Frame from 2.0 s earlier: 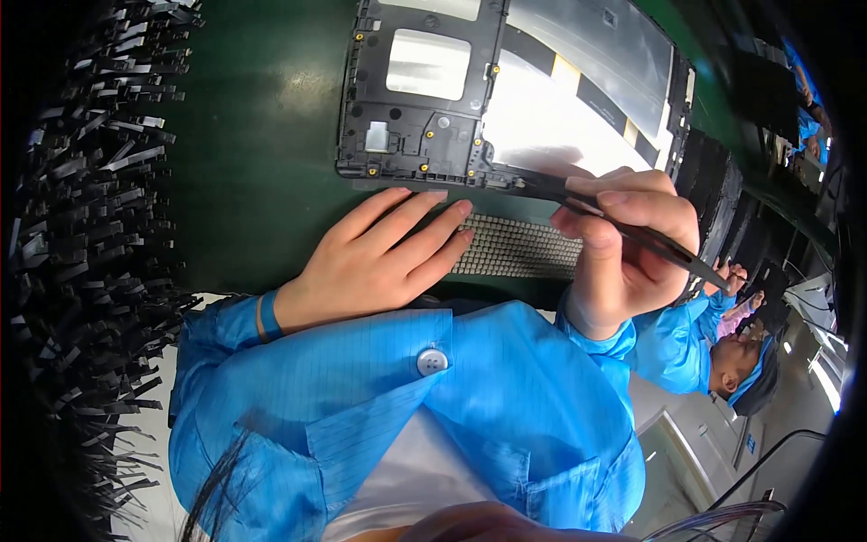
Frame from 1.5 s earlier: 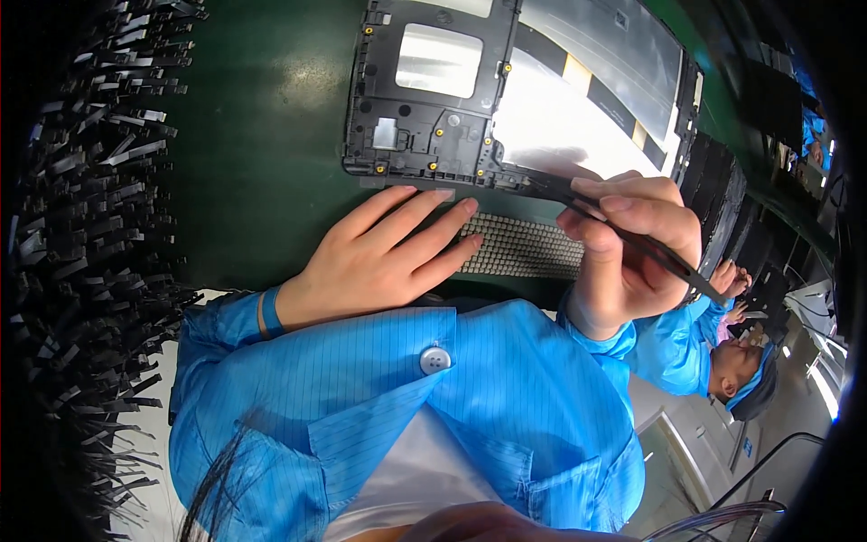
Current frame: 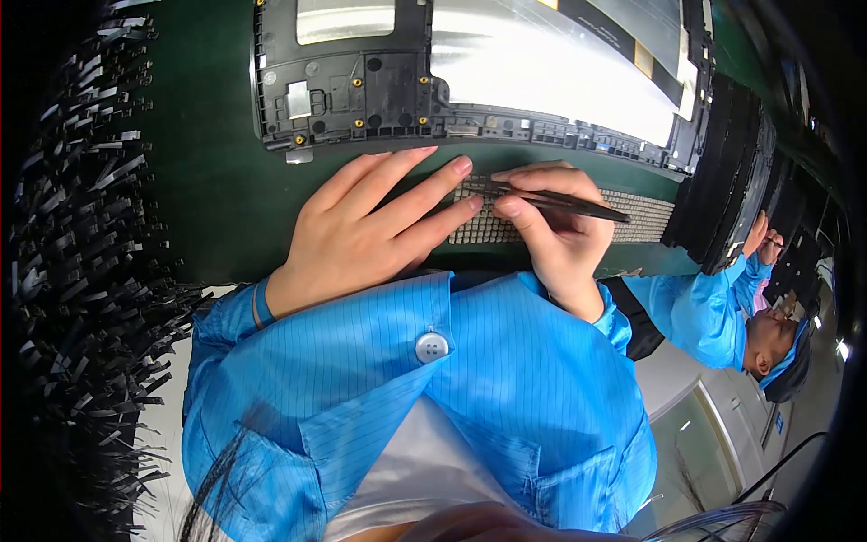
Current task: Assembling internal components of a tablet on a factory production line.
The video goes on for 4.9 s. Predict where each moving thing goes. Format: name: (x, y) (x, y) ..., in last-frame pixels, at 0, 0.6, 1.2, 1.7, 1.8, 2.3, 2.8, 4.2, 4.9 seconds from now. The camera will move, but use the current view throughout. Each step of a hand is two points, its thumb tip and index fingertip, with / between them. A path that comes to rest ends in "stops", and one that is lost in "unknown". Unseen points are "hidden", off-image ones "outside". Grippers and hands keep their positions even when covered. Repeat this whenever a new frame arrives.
black tweezers: (558, 202) (579, 250) (613, 244) (648, 237) (667, 269) (544, 201) (536, 207) (691, 274) (522, 246)
left hand: (434, 240)/(466, 199) (427, 235)/(470, 202) (430, 243)/(477, 202) (434, 251)/(472, 204) (431, 250)/(468, 205) (428, 251)/(468, 205) (432, 253)/(468, 203) (424, 252)/(470, 210) (428, 255)/(465, 217)
right hand: (497, 204)/(513, 181) (521, 252)/(559, 226) unknown

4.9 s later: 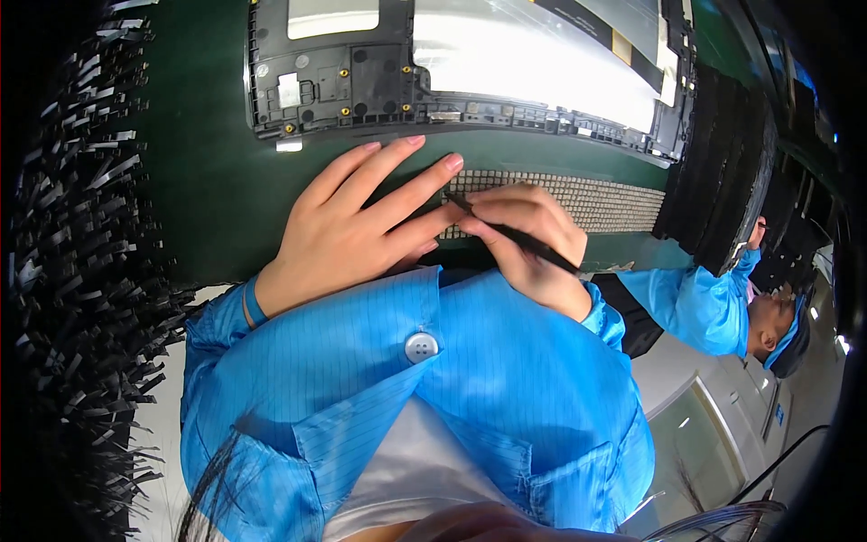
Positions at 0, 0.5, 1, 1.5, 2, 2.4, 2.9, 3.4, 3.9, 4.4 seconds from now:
black tweezers: (515, 236) (713, 181) (720, 180) (561, 225) (522, 205) (572, 261) hidden hidden hidden outside
black tablet frame with metal plate: (477, 34) (477, 34) (477, 34) (477, 34) (477, 34) (477, 34) (477, 34) (477, 34) (477, 34) (516, 4)
right hand: (467, 227)/(483, 209) (696, 174)/(711, 159) (693, 167)/(707, 154) (507, 227)/(530, 203) (473, 216)/(486, 192) (514, 259)/(550, 233) unknown

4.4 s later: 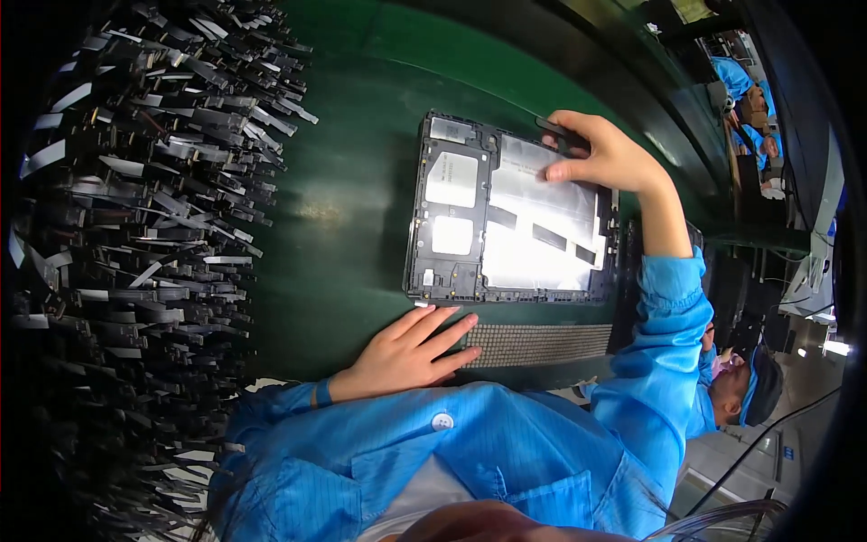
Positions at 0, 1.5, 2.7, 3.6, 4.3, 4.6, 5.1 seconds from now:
black tweezers: (564, 134) (686, 272) (518, 325) (580, 287) (579, 294) (561, 344) (516, 339)
left hand: (453, 375)/(474, 350) (467, 364)/(475, 334) (469, 353)/(474, 340) (466, 354)/(477, 340) (468, 358)/(482, 340) (469, 352)/(474, 343) (469, 350)/(465, 347)
right hand: (546, 184)/(549, 138) (700, 277)/(683, 246) (485, 338)/(496, 320) (553, 294)/(576, 272) (547, 300)/(570, 278) (512, 355)/(533, 333) (481, 348)/(493, 332)

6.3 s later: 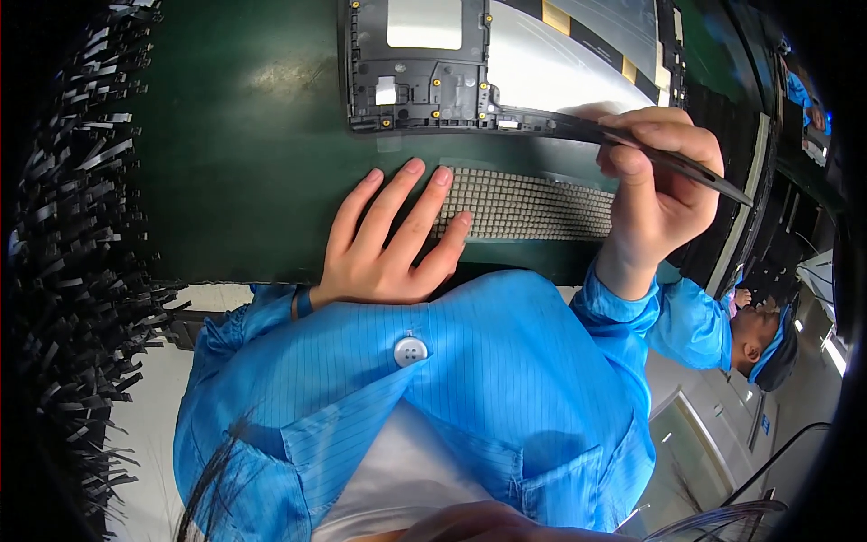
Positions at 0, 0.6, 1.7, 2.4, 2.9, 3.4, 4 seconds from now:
black tweezers: (653, 154) (526, 223) (703, 168) (682, 240) (519, 220) (512, 230) (716, 191)
left hand: (447, 231)/(455, 220) (446, 228)/(437, 231) (432, 237)/(455, 218) (442, 234)/(451, 218) (445, 233)/(433, 236) (449, 235)/(433, 234) (437, 235)/(452, 219)
right hand: (603, 151)/(645, 125) (469, 233)/(488, 209) (672, 156)/(691, 148) (611, 223)/(655, 205) (461, 234)/(478, 209) (457, 240)/(475, 218) (685, 176)/(703, 166)

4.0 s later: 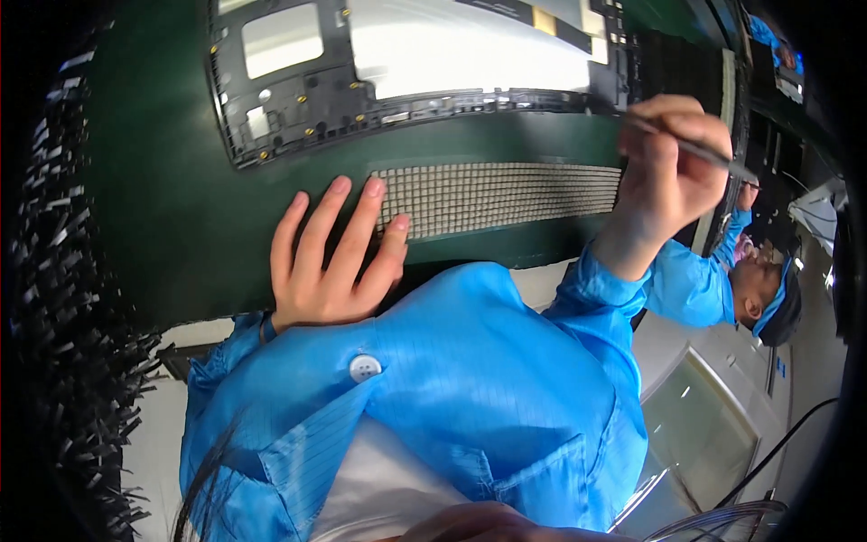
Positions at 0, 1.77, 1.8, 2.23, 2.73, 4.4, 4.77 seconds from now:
black tweezers: (684, 145) (454, 226) (454, 230) (496, 211) hidden hidden hidden
black tablet frame with metal plate: (427, 30) (427, 30) (427, 30) (427, 30) (427, 30) outside hidden
left hand: (386, 238)/(397, 220) (398, 245)/(380, 236) (399, 245)/(379, 238) (399, 242)/(391, 229) (410, 249)/(411, 220) stops
right hand: (643, 133)/(665, 118) (400, 249)/(411, 224) (399, 253)/(411, 228) (440, 236)/(463, 205) unknown

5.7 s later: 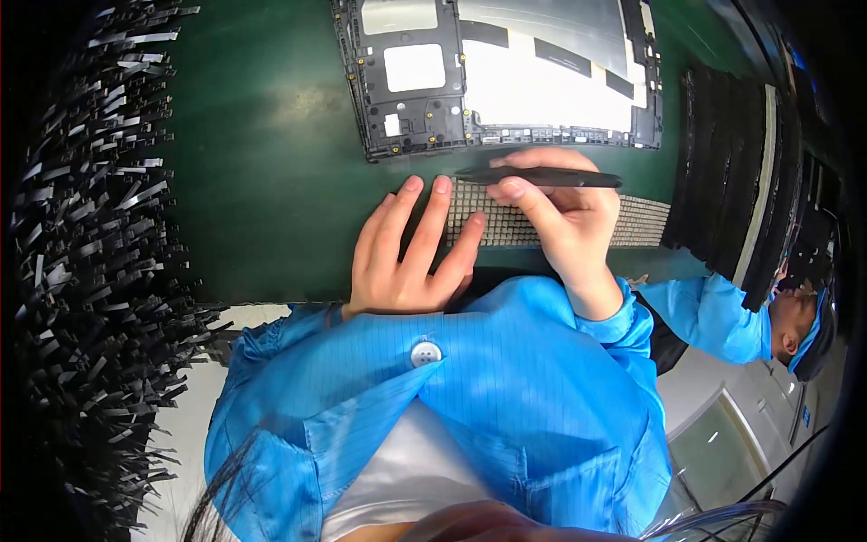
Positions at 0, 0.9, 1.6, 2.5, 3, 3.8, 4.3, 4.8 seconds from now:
black tweezers: (542, 178) (619, 181) (607, 143) (540, 183) (580, 239) (628, 153) (639, 170) (544, 207)
right hand: (505, 188)/(509, 159) (563, 187)/(578, 159) (566, 148)/(583, 122) (491, 196)/(500, 171) (525, 214)/(537, 191) (584, 151)/(604, 129) (595, 161)/(622, 138) (502, 219)/(513, 188)

